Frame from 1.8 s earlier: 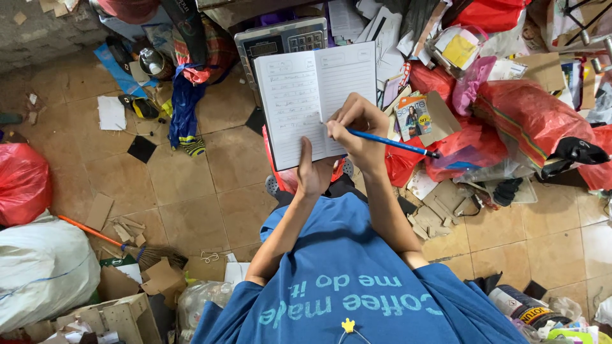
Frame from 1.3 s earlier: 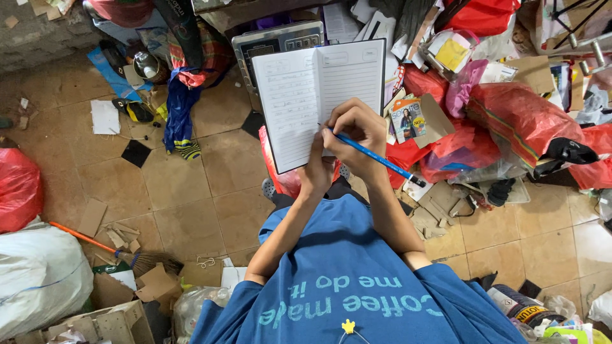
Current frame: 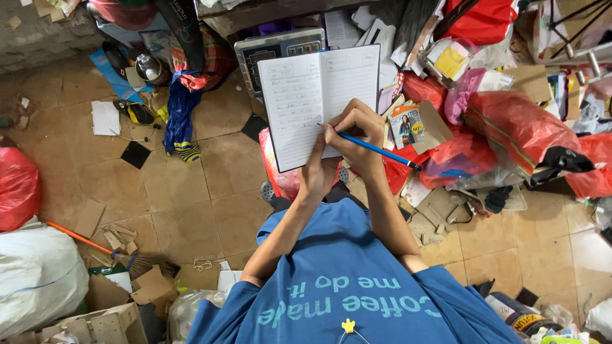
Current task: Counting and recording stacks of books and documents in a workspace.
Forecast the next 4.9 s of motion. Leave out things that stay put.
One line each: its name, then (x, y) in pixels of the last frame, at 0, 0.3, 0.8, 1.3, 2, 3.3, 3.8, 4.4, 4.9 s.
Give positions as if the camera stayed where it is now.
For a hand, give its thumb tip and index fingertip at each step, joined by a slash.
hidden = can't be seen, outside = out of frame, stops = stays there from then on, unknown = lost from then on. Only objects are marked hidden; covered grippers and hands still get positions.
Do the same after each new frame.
blue pencil: (371, 147) (372, 146) (373, 146) (373, 146) (376, 147) (376, 152) (378, 151) (379, 152) (393, 147)
right hand: (326, 126)/(341, 131) (326, 126)/(342, 131) (327, 125)/(342, 130) (328, 124)/(343, 130) (330, 126)/(345, 133) (330, 127)/(347, 135) (334, 126)/(349, 133) (333, 126)/(349, 135) (340, 130)/(356, 132)

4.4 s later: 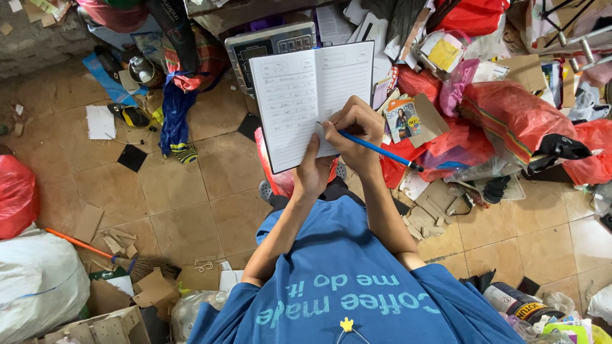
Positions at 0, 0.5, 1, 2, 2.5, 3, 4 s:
black pocket diary: (315, 102) (316, 103) (312, 96) (359, 91) (339, 103) (335, 122) (403, 81)
blue pencil: (372, 147) (385, 141) (436, 146) (352, 89) (328, 98) hidden hidden
left hand: (313, 137)/(322, 122) (314, 137)/(322, 120) (307, 127)/(313, 110) (345, 127)/(341, 117) (330, 129)/(330, 122) (337, 161)/(325, 120) (377, 90)/(372, 90)
right hand: (325, 123)/(341, 131) (333, 126)/(348, 128) (427, 125)/(403, 118) (365, 85)/(358, 56) (360, 106)/(357, 101) (343, 126)/(340, 114) (391, 95)/(390, 95)

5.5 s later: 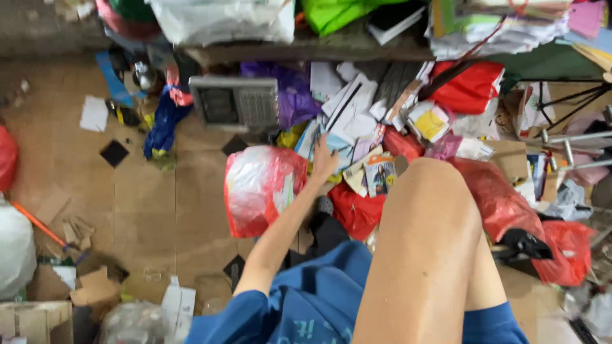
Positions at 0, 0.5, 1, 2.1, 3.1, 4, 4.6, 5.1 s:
red plastic bag of papers: (264, 189) (276, 186) (279, 182) (271, 191) (247, 171) (252, 203) (248, 238) (267, 222)
left hand: (335, 148)/(326, 130) (306, 164)/(299, 146) (302, 166)/(296, 148) (235, 172)/(232, 158) (244, 200)/(248, 194) (228, 211)/(229, 218) (208, 226)/(209, 229) (240, 191)/(236, 201)

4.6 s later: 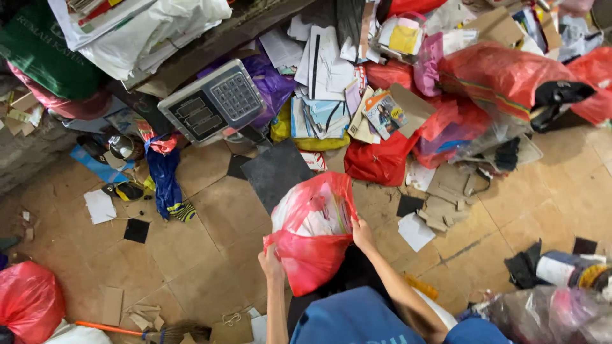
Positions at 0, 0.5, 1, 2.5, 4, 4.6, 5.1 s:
red plastic bag of papers: (311, 232) (322, 209) (365, 167) (402, 112) (362, 121) stops
left hand: (275, 241)/(278, 243) (285, 197)/(288, 207) (318, 167)/(321, 173) (355, 145)/(350, 144) (202, 204)/(196, 200) (166, 153)/(160, 143) (146, 82)/(142, 70)
right hand: (353, 215)/(351, 217) (359, 213)/(353, 212) (396, 172)/(392, 177) (386, 137)/(395, 134) (210, 179)/(207, 172) (167, 142)/(162, 132) outside

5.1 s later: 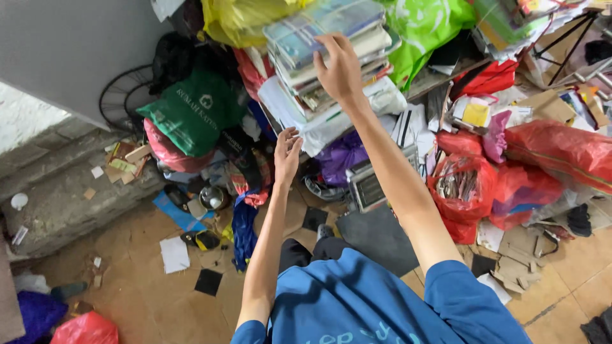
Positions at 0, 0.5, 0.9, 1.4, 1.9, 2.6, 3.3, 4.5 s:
string-tied stack of books with blue cover: (327, 43) (314, 41) (310, 40) (308, 32) (352, 48) (365, 230) (370, 301) (382, 254)
left hand: (300, 139)/(294, 128) (275, 72)/(277, 76) (286, 71)/(281, 71) (292, 89)/(267, 75) (311, 127)/(280, 95) (329, 250)/(315, 209) (343, 286)/(341, 268) (366, 278)/(365, 268)
right hand: (318, 52)/(318, 39) (296, 32)/(311, 20) (295, 35)/(307, 37) (305, 35)/(313, 44) (344, 71)/(353, 88) (374, 233)/(373, 248) (356, 298)/(358, 302) (369, 262)/(370, 260)

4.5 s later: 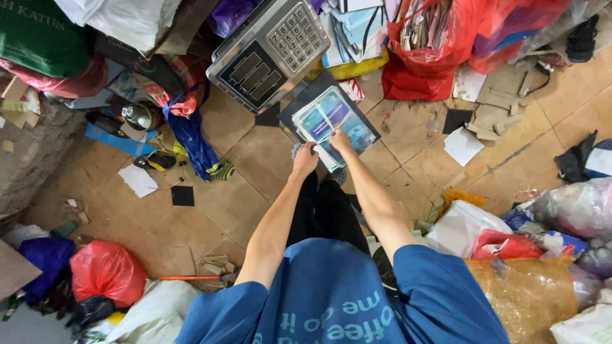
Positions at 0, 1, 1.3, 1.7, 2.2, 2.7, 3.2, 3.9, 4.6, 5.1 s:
string-tied stack of books with blue cover: (334, 126) (333, 131) (346, 131) (345, 122) (348, 112) (340, 113) stops
left hand: (316, 154)/(315, 145) (315, 138)/(310, 126) (317, 120)/(303, 108) (331, 125)/(315, 116) (337, 114)/(322, 106) (278, 39)/(262, 6) (272, 47)/outside (266, 54)/(237, 5) (263, 56)/(232, 8) (262, 56)/(230, 9)
right hand: (330, 139)/(331, 137) (334, 117)/(336, 104) (338, 112)/(336, 97) (351, 111)/(344, 98) (356, 102)/(351, 87) (323, 54)/(310, 24) (314, 45)/(296, 9) (314, 44)/(305, 13) (308, 50)/(296, 21) (309, 55)/(296, 20)

